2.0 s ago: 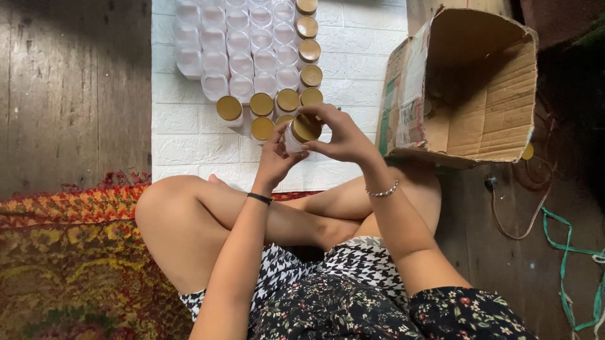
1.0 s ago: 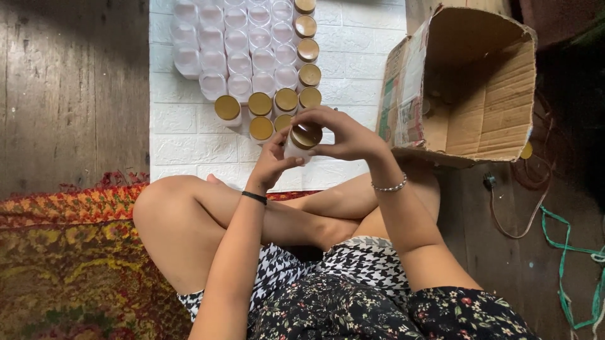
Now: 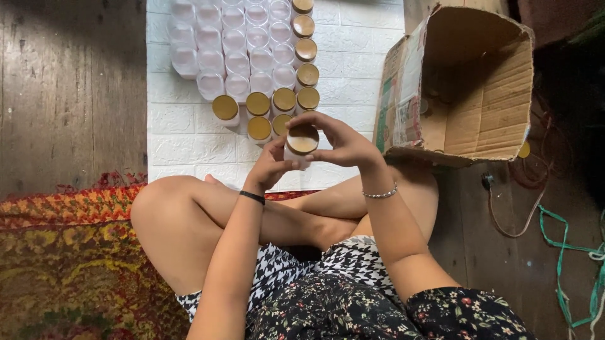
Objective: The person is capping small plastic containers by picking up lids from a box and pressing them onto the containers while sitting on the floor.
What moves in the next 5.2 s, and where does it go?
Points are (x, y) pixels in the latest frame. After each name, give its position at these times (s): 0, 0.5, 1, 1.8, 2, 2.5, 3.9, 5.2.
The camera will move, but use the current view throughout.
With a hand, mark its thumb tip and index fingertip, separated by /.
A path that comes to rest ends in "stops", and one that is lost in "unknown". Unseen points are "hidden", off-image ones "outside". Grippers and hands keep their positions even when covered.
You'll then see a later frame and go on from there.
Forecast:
clear plastic jar: (299, 149) (296, 140) (305, 173) (298, 141) (296, 137) (305, 173) (296, 141) (215, 135)
gold screw lid: (302, 139) (302, 131) (308, 162) (304, 134) (303, 131) (307, 164) (305, 138) (211, 130)
left hand: (300, 167)/(300, 135) (306, 159)/(292, 125) (294, 189)/(308, 159) (304, 151)/(294, 124) (305, 152)/(289, 122) (298, 192)/(309, 163) (307, 153)/(292, 125) (187, 142)/(157, 135)
right hand: (304, 161)/(291, 124) (296, 153)/(297, 112) (311, 189)/(285, 137) (285, 152)/(296, 118) (282, 143)/(301, 114) (303, 194)/(287, 149) (283, 144)/(300, 121) (211, 147)/(198, 113)

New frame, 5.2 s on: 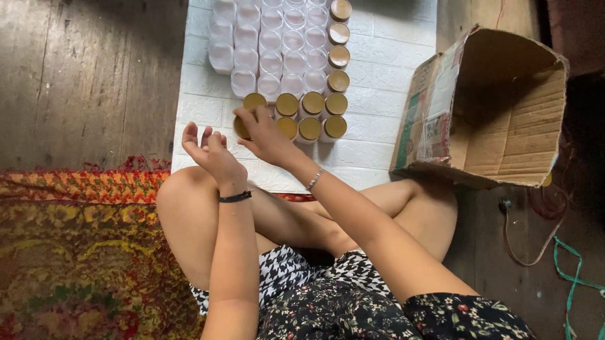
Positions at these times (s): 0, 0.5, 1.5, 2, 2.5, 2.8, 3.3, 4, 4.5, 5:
clear plastic jar: (247, 130) (220, 108) (236, 110) stops
gold screw lid: (243, 126) (214, 103) (232, 106) (237, 104) stops
clear plastic jar: (221, 59) (221, 59) (221, 59) (221, 59) (221, 59) (220, 62) (219, 62) (213, 49) (295, 98) (311, 133)
left hand: (219, 135)/(192, 124) (219, 136)/(196, 129) (225, 134)/(207, 125) (236, 105)/(215, 93) (241, 65)/(200, 41) (238, 63)/(210, 52) (233, 66)/(211, 52) (231, 63)/(204, 34) (305, 120)/(284, 83) (312, 153)/(295, 124)
right hand: (240, 142)/(234, 108) (219, 116)/(209, 93) (239, 124)/(224, 95) (295, 177)/(292, 167) (302, 195)/(296, 182) (299, 194)/(294, 184) (300, 192)/(295, 182) (301, 189)/(296, 180) (301, 187)/(297, 177) (307, 175)/(306, 167)

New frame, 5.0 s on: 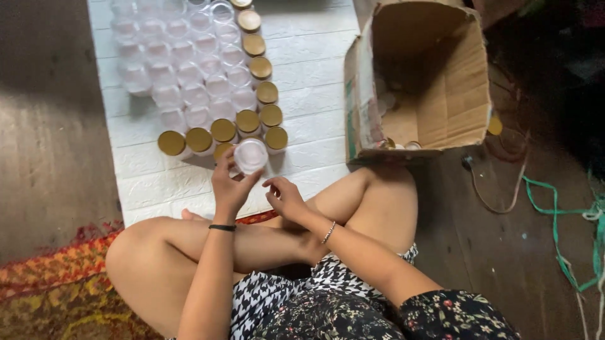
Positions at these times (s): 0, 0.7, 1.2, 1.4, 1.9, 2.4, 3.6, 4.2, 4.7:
clear plastic jar: (250, 157) (241, 151) (247, 146) (247, 146) (246, 144) (242, 147) (244, 154) (235, 163) (239, 165)
white inner lid: hidden hidden hidden hidden hidden (380, 97) (330, 72) (262, 148) (262, 151)
left hand: (262, 173)/(237, 149) (237, 171)/(209, 151) (246, 166)/(213, 146) (245, 165)/(213, 146) (245, 163)/(212, 144) (247, 165)/(214, 146) (261, 168)/(233, 143) (268, 163)/(241, 140) (269, 167)/(246, 142)
right hand: (268, 194)/(264, 185) (386, 82)/(382, 74) (358, 112)/(366, 100) (359, 117)/(365, 102) (364, 107)/(368, 94) (376, 106)/(368, 80) (316, 82)/(321, 51) (260, 165)/(249, 135) (264, 167)/(244, 144)

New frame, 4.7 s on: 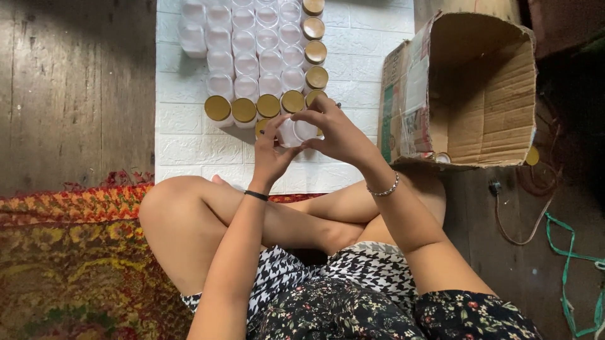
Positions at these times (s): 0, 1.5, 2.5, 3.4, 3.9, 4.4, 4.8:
clear plastic jar: (291, 133) (297, 133) (298, 131) (267, 134) (270, 132) (273, 130) (276, 130)
white inner lid: (306, 127) (304, 131) (300, 128) (261, 129) (264, 127) (265, 125) (271, 116)
left hand: (304, 147)/(289, 118) (313, 150)/(295, 117) (308, 149)/(293, 117) (277, 149)/(257, 118) (285, 149)/(263, 117) (290, 145)/(264, 114) (280, 136)/(272, 123)
right hand: (304, 144)/(292, 117) (294, 129)/(310, 98) (302, 120)/(309, 101) (442, 79)/(438, 73) (412, 104)/(420, 97) (413, 106)/(424, 93) (441, 82)/(449, 62)

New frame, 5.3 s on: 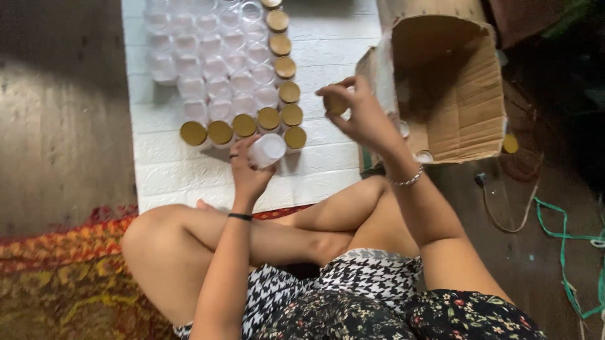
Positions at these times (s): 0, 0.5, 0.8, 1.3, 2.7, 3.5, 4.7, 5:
clear plastic jar: (265, 151) (265, 145) (266, 147) (277, 153) (280, 163) (276, 157) (286, 185) (277, 155)
gold screw lid: (335, 102) (281, 142) (278, 143) (284, 148) (279, 151) (272, 149) (284, 177) (281, 147)
left hand: (276, 163)/(260, 138) (276, 156)/(254, 130) (281, 156)/(258, 132) (291, 169)/(274, 137) (288, 180)/(280, 143) (284, 171)/(271, 135) (281, 202)/(291, 164) (291, 172)/(274, 138)
right hand: (329, 117)/(320, 90) (286, 157)/(276, 123) (282, 159)/(271, 126) (293, 164)/(273, 134) (290, 173)/(276, 137) (279, 178)/(274, 118) (293, 201)/(267, 160) (267, 171)/(276, 127)

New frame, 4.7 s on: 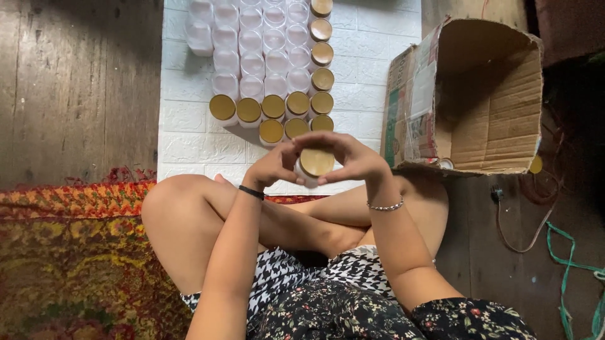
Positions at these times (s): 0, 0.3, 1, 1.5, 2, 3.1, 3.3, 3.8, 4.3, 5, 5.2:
clear plastic jar: (309, 170) (305, 139) (306, 173) (309, 160) (289, 126) (249, 136) (249, 139) stops
gold screw lid: (317, 160) (314, 130) (317, 161) (319, 148) (303, 120) (246, 131) stops
clear plastic jar: (225, 85) (225, 85) (225, 85) (225, 85) (225, 85) (225, 85) (225, 85) (225, 85) (225, 85) (223, 83) (211, 76)
left hand: (301, 186)/(316, 150) (315, 158)/(303, 122) (294, 180)/(315, 146) (307, 176)/(315, 136) (303, 143)/(283, 111) (181, 125)/(156, 117) (183, 124)/(158, 116) (202, 107)/(178, 95) (231, 97)/(206, 78) (232, 96)/(202, 60) (227, 90)/(194, 54)
right hand: (319, 185)/(299, 141) (294, 153)/(309, 110) (317, 191)/(299, 144) (315, 173)/(308, 133) (289, 146)/(293, 102) (245, 148)/(234, 128) (248, 145)/(233, 131) (275, 149)/(264, 125) (350, 159)/(351, 148) stops

